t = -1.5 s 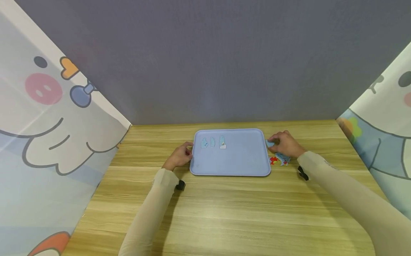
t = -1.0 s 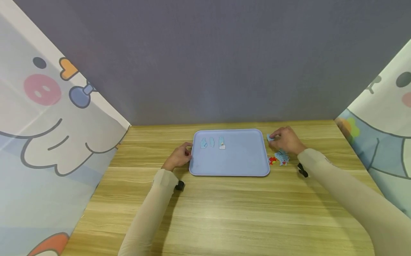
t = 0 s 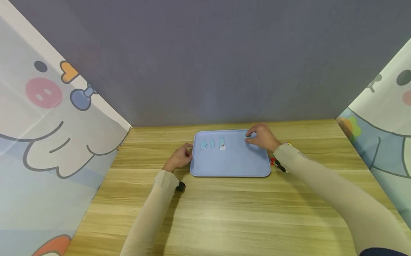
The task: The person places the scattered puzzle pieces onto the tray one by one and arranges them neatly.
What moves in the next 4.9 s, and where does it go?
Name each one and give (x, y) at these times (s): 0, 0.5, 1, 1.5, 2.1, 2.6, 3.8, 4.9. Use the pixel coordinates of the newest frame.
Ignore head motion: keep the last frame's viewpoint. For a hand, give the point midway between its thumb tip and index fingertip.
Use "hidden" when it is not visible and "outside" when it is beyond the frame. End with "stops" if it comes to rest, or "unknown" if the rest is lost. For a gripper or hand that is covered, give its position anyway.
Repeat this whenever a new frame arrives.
plain light blue puzzle piece: (249, 138) (238, 141) (232, 143) stops
right hand: (248, 139) (237, 143) (232, 145) (232, 147) (240, 141) (252, 138) (273, 140) (285, 150)

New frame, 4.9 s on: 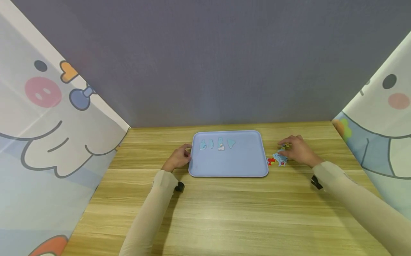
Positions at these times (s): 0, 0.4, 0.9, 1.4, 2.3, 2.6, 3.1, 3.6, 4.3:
blue puzzle piece with dark spot: (282, 158) (282, 158) (282, 158) (282, 158) (282, 158) (282, 159) (281, 158) (276, 151) (262, 142)
right hand: (282, 151) (283, 153) (285, 152) (285, 152) (284, 162) (284, 163) (283, 162) (276, 153) (261, 144)

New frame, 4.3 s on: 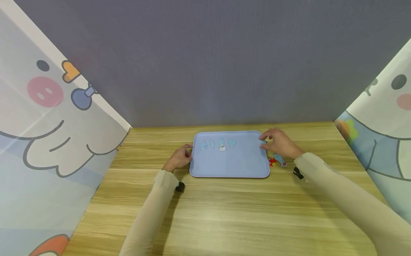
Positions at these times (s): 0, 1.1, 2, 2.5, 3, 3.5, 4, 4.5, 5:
blue puzzle piece with dark spot: (264, 143) (247, 144) (243, 143) stops
right hand: (262, 144) (246, 145) (242, 145) (244, 143) (254, 140) (265, 138) (281, 139) (286, 147) (286, 152)

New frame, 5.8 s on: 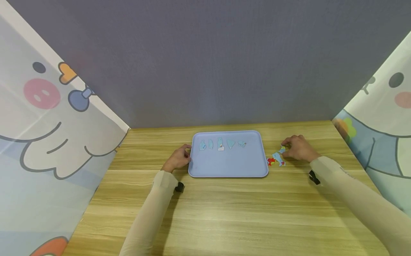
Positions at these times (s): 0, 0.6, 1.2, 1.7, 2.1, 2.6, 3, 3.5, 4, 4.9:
yellow and blue puzzle piece: (283, 149) (278, 144) (262, 144) (252, 144) stops
right hand: (286, 152) (281, 145) (262, 144) (254, 146) (253, 147) (255, 143) (263, 146) (272, 153) (280, 161) (282, 162)

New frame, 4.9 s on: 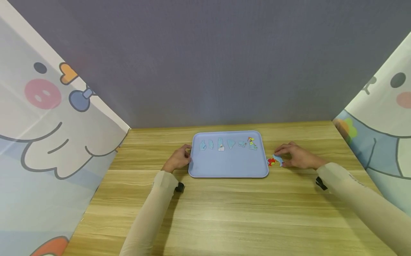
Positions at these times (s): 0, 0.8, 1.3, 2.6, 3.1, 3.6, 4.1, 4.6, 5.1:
blue puzzle piece with red tip: (279, 160) (278, 160) (278, 158) (249, 151) (234, 153) (222, 155) (213, 160) (207, 162) (207, 162)
right hand: (282, 162) (281, 162) (282, 162) (253, 156) (236, 157) (222, 160) (212, 164) (206, 168) (205, 167)

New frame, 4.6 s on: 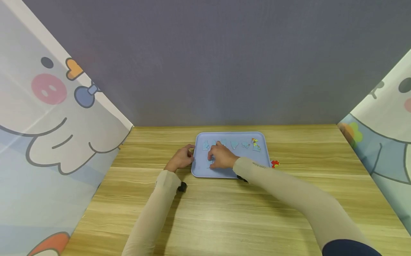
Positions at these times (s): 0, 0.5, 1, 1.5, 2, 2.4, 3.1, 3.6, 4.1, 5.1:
red and orange puzzle piece: (275, 164) (275, 164) (275, 164) (275, 164) (275, 164) (275, 164) (275, 164) (276, 163) (276, 161) (249, 156)
right hand: (209, 168) (209, 167) (216, 164) (229, 160) (242, 156) (257, 152) (280, 160) (275, 166) (277, 165) (252, 160)

